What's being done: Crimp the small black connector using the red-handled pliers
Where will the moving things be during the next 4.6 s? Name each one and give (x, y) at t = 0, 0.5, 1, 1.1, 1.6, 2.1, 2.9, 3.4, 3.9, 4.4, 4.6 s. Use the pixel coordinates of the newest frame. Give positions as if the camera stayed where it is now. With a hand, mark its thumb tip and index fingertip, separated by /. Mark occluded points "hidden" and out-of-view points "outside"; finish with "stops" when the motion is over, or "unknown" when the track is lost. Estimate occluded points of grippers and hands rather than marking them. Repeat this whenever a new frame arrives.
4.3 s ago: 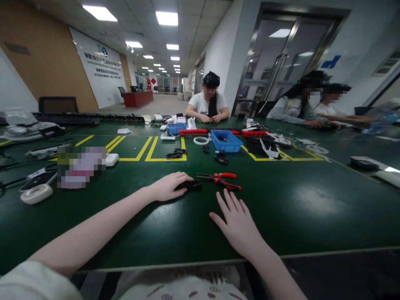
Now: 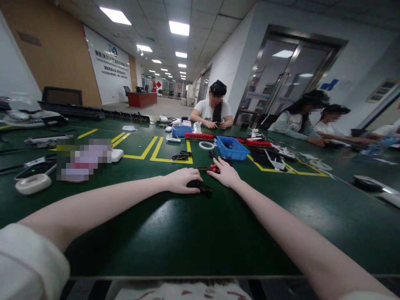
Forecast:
small black connector: (200, 187) (192, 173) (190, 171) (190, 171) (191, 171) (190, 171) (192, 171) (192, 171) (187, 177) stops
left hand: (199, 191)/(202, 184) (191, 176)/(189, 169) (190, 175)/(187, 169) (190, 175)/(187, 169) (192, 174)/(189, 169) (190, 175)/(193, 165) (189, 171)/(191, 170) (188, 171)/(191, 170) (186, 167)/(192, 169) (191, 181)/(194, 169) (191, 179)/(193, 172)
right hand: (210, 171)/(212, 161) (212, 167)/(214, 160) (212, 167)/(214, 161) (213, 167)/(214, 161) (212, 167)/(215, 165) (215, 171)/(215, 164) (222, 178)/(222, 167) (221, 179)/(221, 167) (219, 182)/(218, 168) stops

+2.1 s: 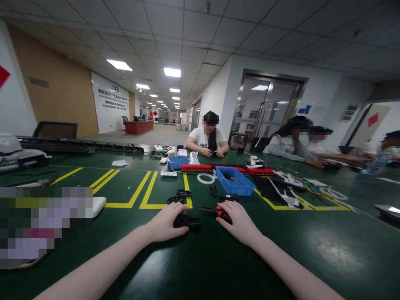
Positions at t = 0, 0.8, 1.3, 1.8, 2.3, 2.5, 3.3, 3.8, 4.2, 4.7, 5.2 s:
red-handled needle-nose pliers: (219, 212) (225, 220) (223, 221) (218, 228) (219, 227) (217, 227) (216, 229) stops
small black connector: (188, 222) (190, 223) (190, 223) (183, 233) (184, 230) stops
left hand: (187, 229)/(190, 212) (186, 223)/(188, 220) (185, 223)/(188, 220) (182, 218)/(190, 220) (189, 241)/(192, 220) (189, 237)/(191, 225) (189, 233)/(195, 221) (189, 233)/(196, 221) (189, 234)/(195, 221) (187, 233)/(196, 222) (186, 232)/(196, 220)
right hand: (218, 218)/(217, 207) (228, 230)/(226, 212) (227, 233)/(225, 214) (226, 240)/(221, 218) (227, 239)/(224, 218) (226, 240)/(223, 219) (224, 241)/(220, 220) (223, 241)/(220, 221) (222, 242)/(219, 221) (222, 241)/(219, 223) (222, 244)/(218, 224)

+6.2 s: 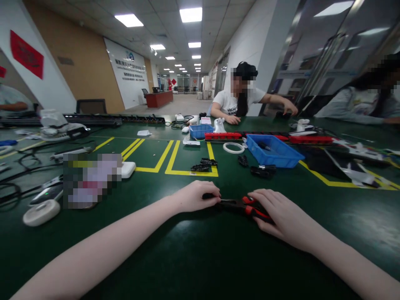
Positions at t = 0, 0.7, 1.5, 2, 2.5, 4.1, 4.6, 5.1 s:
red-handled needle-nose pliers: (246, 207) (246, 208) (246, 209) (247, 209) (246, 211) (255, 205) (253, 208) (252, 206)
small black connector: (211, 197) (213, 200) (212, 203) (212, 204) (213, 206) (215, 207) (215, 207) hidden
left hand: (218, 201)/(220, 202) (218, 201)/(221, 202) (222, 215)/(217, 202) (222, 216)/(217, 204) (222, 222)/(219, 205) unknown
right hand: (254, 215)/(246, 197) (247, 216)/(245, 202) (245, 217)/(247, 204) (247, 218)/(246, 202) (247, 220)/(246, 204) (253, 214)/(254, 197) stops

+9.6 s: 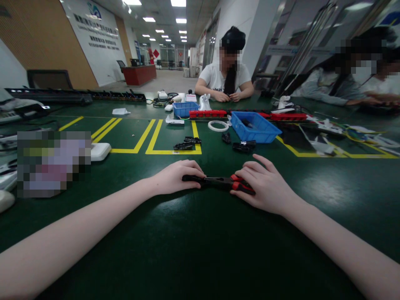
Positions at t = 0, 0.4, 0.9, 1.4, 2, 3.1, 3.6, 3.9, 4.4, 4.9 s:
small black connector: (194, 179) (194, 179) (194, 179) (200, 176) (194, 176) (197, 185) (199, 185) stops
left hand: (199, 186)/(206, 180) (199, 185)/(206, 179) (200, 185)/(208, 179) (192, 171)/(207, 166) (199, 182)/(206, 169) (203, 201)/(208, 170) (200, 189)/(205, 181) (199, 187)/(203, 184) stops

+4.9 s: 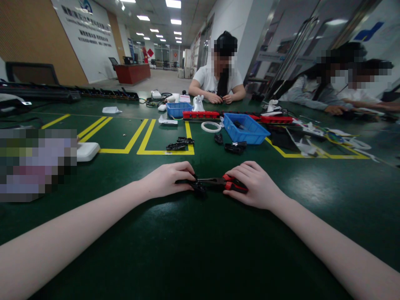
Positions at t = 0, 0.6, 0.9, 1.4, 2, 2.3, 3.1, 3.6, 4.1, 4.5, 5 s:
small black connector: (194, 185) (195, 185) (195, 184) (194, 183) (188, 183) stops
left hand: (190, 186)/(194, 183) (190, 186)/(194, 183) (190, 185)/(194, 182) (191, 186)/(194, 182) (193, 192)/(194, 182) (194, 193)/(195, 182) (193, 191)/(196, 182) (193, 190)/(196, 182) (193, 189)/(199, 179) stops

